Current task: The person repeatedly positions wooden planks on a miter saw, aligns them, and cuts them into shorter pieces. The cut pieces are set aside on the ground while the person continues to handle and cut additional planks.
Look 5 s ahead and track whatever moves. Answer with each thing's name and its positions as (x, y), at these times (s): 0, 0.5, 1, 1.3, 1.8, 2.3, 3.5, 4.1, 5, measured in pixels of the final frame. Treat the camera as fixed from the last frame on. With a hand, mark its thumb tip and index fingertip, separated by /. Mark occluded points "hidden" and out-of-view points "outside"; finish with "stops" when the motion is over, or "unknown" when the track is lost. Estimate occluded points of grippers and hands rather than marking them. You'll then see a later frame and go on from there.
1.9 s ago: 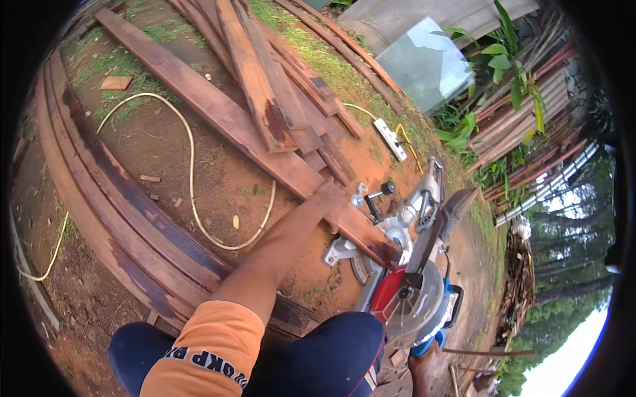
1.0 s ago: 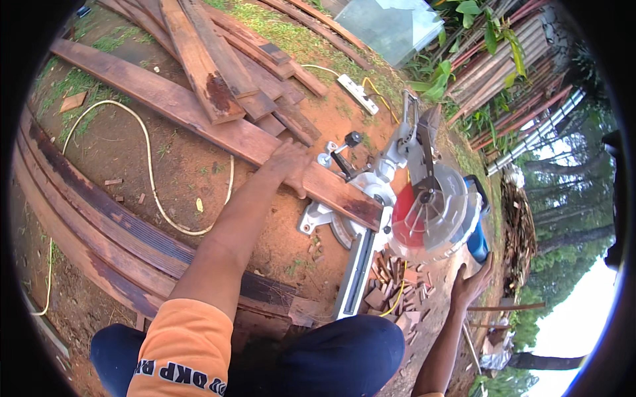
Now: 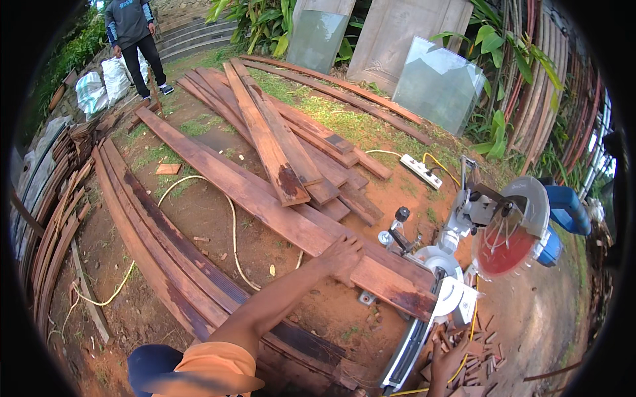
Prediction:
long reddish plank with a dark tip: (256, 201) (219, 236) (226, 258) (231, 194) (278, 194) (300, 165) (242, 43) stops
long reddish plank with a large dark stain: (134, 248) (134, 248) (134, 248) (134, 248) (134, 248) (134, 248) (175, 274) (212, 275) (251, 230)
left hand: (348, 286)/(358, 255) (318, 289)/(305, 252) (217, 235)/(228, 234) (233, 208)/(235, 198) (283, 196)/(287, 194) (220, 224)/(221, 220) (154, 252)/(163, 256) (215, 260)/(216, 256) (236, 205)/(238, 204)
right hand: (436, 342)/(465, 330) (426, 375)/(437, 354) outside/(491, 390) outside outside (338, 297)/(362, 256) (372, 388)/(368, 356) (439, 381)/(451, 349) (423, 361)/(443, 325)

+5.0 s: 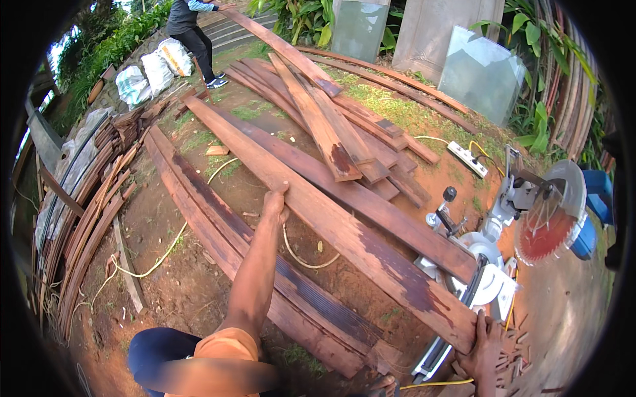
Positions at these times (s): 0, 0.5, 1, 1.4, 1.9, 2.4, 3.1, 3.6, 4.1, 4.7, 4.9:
long reddish plank with a large dark stain: (303, 201) (362, 200) (400, 202) (392, 203) (305, 158) (302, 159) (395, 203) (398, 206) (399, 203) (383, 192) (380, 194)
left hand: (288, 181)/(289, 182) (348, 219)/(335, 191) (405, 263)/(421, 222) (411, 261)/(425, 225) (415, 263)/(430, 229) (419, 265)/(434, 230) (409, 258)/(424, 226) (406, 257)/(420, 225) (411, 258)/(424, 226) stops
right hand: (457, 350)/(481, 313) (434, 293)/(454, 262) (452, 284)/(480, 267) (450, 300)/(475, 290) (455, 306)/(478, 292) (457, 305)/(482, 293) (448, 302)/(475, 288) (445, 301)/(473, 287) (447, 302)/(474, 289) (477, 296)/(503, 289) (592, 250)/(615, 227)

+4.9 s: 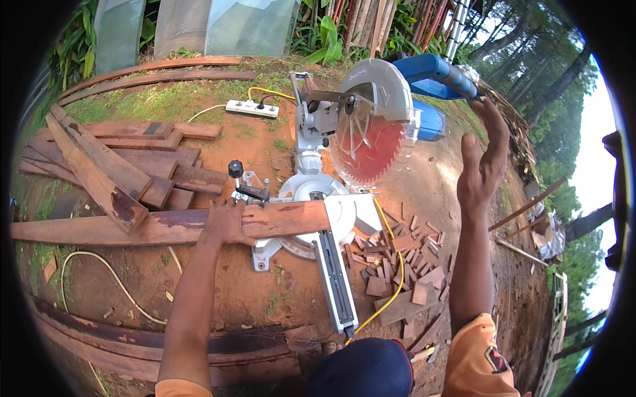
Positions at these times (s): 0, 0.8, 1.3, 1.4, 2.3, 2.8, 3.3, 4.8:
miter saw with blue handle and red blade: (373, 119) (381, 239) (377, 258) (377, 257) (369, 222) (363, 206) (369, 164) (368, 132)
long reddish plank with a large dark stain: (164, 228) (154, 225) (149, 223) (144, 224) (132, 218) (131, 217) (138, 221) (120, 300)
left hand: (252, 245)/(240, 207) (256, 242)/(244, 206) (259, 241)/(248, 205) (261, 241)/(249, 204) (262, 238)/(253, 203) (262, 239)/(252, 202) (257, 241)/(246, 204) (176, 283)/(143, 260)
right hand: (448, 141)/(473, 105) (439, 284)/(440, 257) (416, 305)/(424, 295) (417, 303)/(424, 292) (416, 269)/(417, 249) (409, 245)/(410, 229) (444, 174)/(450, 142) (374, 308)/(368, 308)

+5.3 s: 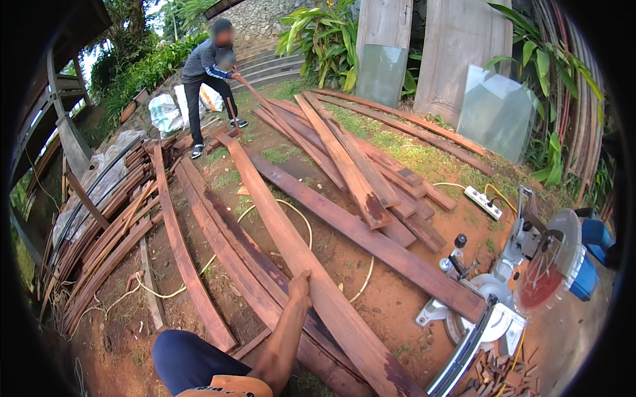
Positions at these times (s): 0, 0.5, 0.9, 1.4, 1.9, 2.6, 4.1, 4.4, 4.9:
long reddish plank with a large dark stain: (303, 263) (313, 253) (337, 242) (352, 234) (363, 228) (364, 140) stops
long reddish-brown grained plank: (234, 263) (234, 263) (234, 263) (234, 263) (234, 263) (246, 286) (251, 284) (241, 272) (257, 252)
left hand: (309, 268)/(311, 270) (370, 317)/(376, 317) (386, 304)/(389, 303) (386, 301)/(390, 301) (377, 222)/(367, 216) (259, 297)/(251, 301) (254, 286)/(264, 290) (253, 282)/(261, 285) (294, 278)/(298, 277)

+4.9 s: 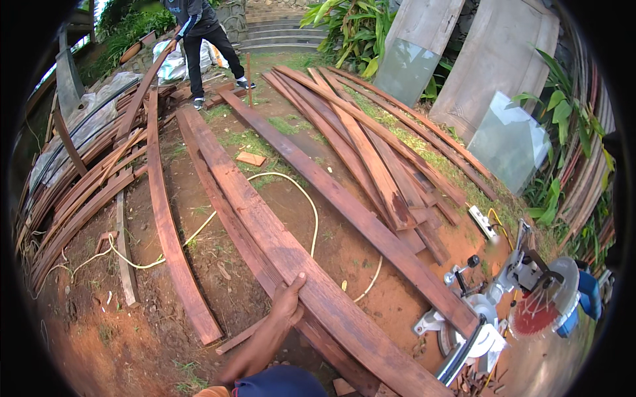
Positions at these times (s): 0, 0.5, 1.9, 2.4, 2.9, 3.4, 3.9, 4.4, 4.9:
miter saw with blue handle and red blade: (547, 298) (547, 298) (547, 298) (547, 298) (547, 298) (546, 303) (508, 360) (479, 380) (482, 370)
long reddish-brown grained plank: (278, 243) (330, 223) (430, 268) (420, 258) (428, 259) (389, 234) (380, 226) (376, 223) (361, 211)
left hand: (303, 272)/(303, 269) (334, 234)/(334, 233) (398, 292)/(421, 265) (384, 274)/(406, 248) (387, 278)/(414, 249) (406, 294)/(419, 269) (410, 296)/(421, 273) (413, 298)/(424, 277) (414, 298)/(426, 277)
right hand: outside/(455, 384) outside/(468, 368) (461, 356)/(480, 356) (459, 349)/(472, 345) (467, 350)/(479, 345) (587, 297)/(595, 284) outside/(526, 393) outside outside

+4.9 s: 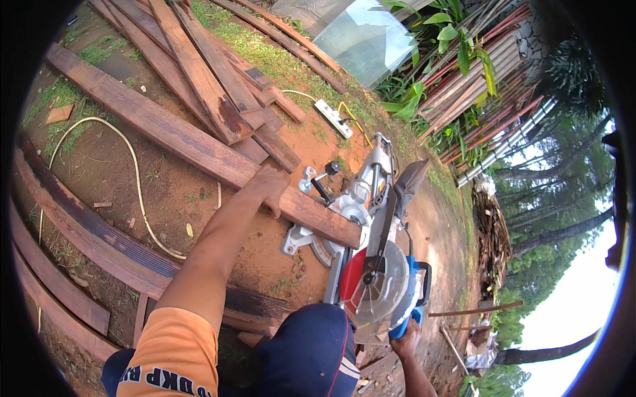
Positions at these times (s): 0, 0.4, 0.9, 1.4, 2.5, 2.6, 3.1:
miter saw with blue handle and red blade: (378, 281) (383, 265) (387, 243) (449, 226) stops
long reddish-brown grained plank: (179, 137) (172, 131) (169, 130) (188, 143) (147, 178) (134, 177) (152, 218)
left hand: (272, 216)/(278, 188) (275, 216)/(277, 191) (273, 216)/(280, 188) (264, 214)/(274, 178) (290, 289)/(300, 256) (309, 292)/(314, 250) (149, 210)/(158, 204)
right hand: (391, 330)/(401, 317) (396, 313)/(404, 302) (403, 285)/(410, 275) (416, 299)/(427, 290) (345, 302)/(355, 271) (354, 312)/(366, 283) (364, 320)/(377, 291)

